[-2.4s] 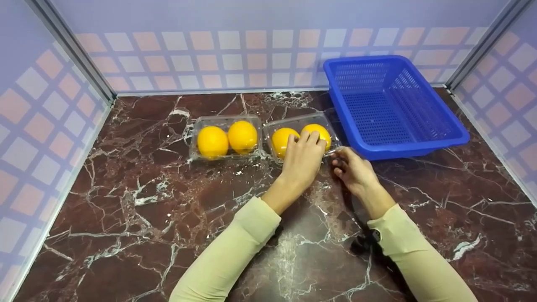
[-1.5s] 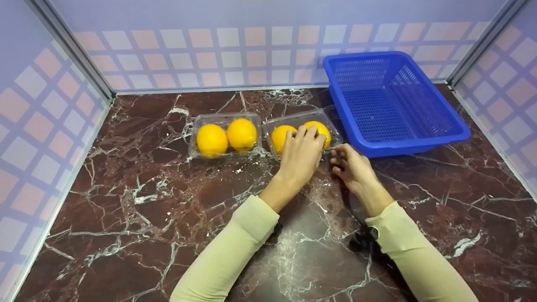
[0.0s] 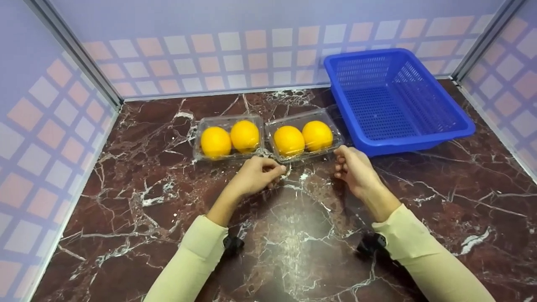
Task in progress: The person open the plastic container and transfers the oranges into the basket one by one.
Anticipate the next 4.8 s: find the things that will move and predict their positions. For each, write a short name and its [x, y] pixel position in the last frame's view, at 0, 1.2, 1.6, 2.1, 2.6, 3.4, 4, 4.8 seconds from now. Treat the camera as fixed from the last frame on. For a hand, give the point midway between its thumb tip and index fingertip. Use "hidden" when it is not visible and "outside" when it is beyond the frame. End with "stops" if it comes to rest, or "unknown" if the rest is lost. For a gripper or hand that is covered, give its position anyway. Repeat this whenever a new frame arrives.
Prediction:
left hand: [282, 169] [280, 159] stops
right hand: [333, 150] [300, 156] [301, 154] [300, 155] [300, 155] [300, 153] [301, 143] [302, 138]

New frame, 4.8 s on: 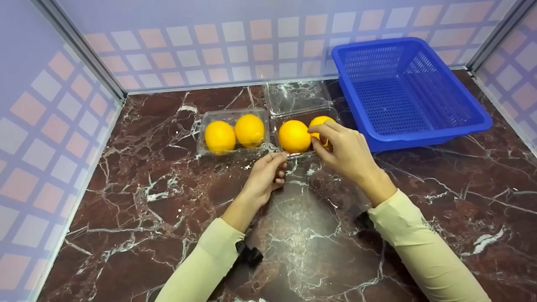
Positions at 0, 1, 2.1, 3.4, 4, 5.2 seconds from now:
left hand: [285, 154] [286, 154] [291, 158] [295, 168] stops
right hand: [309, 133] [308, 136] [301, 136] [285, 133] stops

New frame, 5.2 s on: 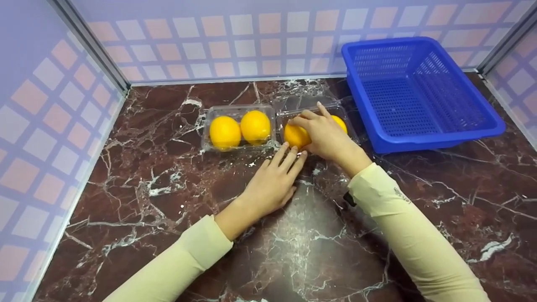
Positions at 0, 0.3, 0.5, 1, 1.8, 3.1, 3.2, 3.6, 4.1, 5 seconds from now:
orange: [298, 133] [298, 133] [298, 133] [299, 132] [323, 116] [399, 98] [399, 101] [396, 110] [393, 119] [391, 125]
right hand: [293, 133] [293, 134] [293, 134] [291, 131] [312, 117] [386, 98] [387, 99] [385, 105] [382, 115] [383, 120]

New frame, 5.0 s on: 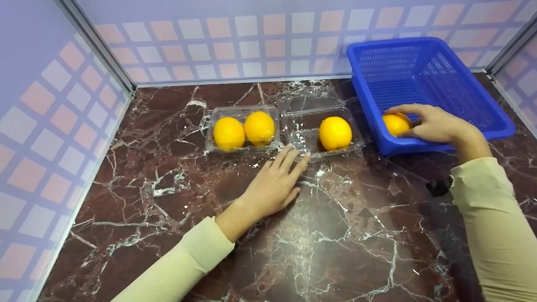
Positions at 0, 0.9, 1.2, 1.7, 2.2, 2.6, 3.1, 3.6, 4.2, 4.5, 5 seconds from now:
right hand: [389, 121] [385, 120] [386, 120] [385, 115] [388, 98] [366, 96] [338, 108] [325, 124] [323, 128] [320, 127] [318, 127]

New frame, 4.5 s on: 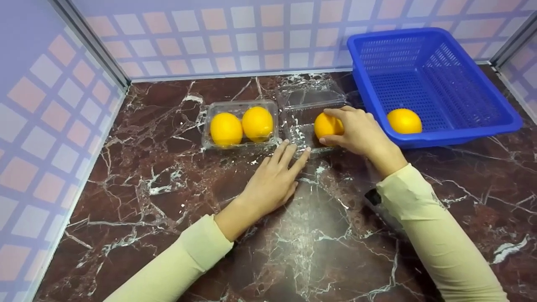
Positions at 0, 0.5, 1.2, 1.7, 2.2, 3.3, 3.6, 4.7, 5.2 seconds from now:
orange: [330, 128] [328, 128] [327, 128] [326, 127] [325, 127] [366, 94] [384, 88] [433, 96] [432, 107]
right hand: [320, 123] [318, 122] [317, 124] [316, 123] [316, 122] [357, 91] [375, 83] [426, 85] [423, 96]

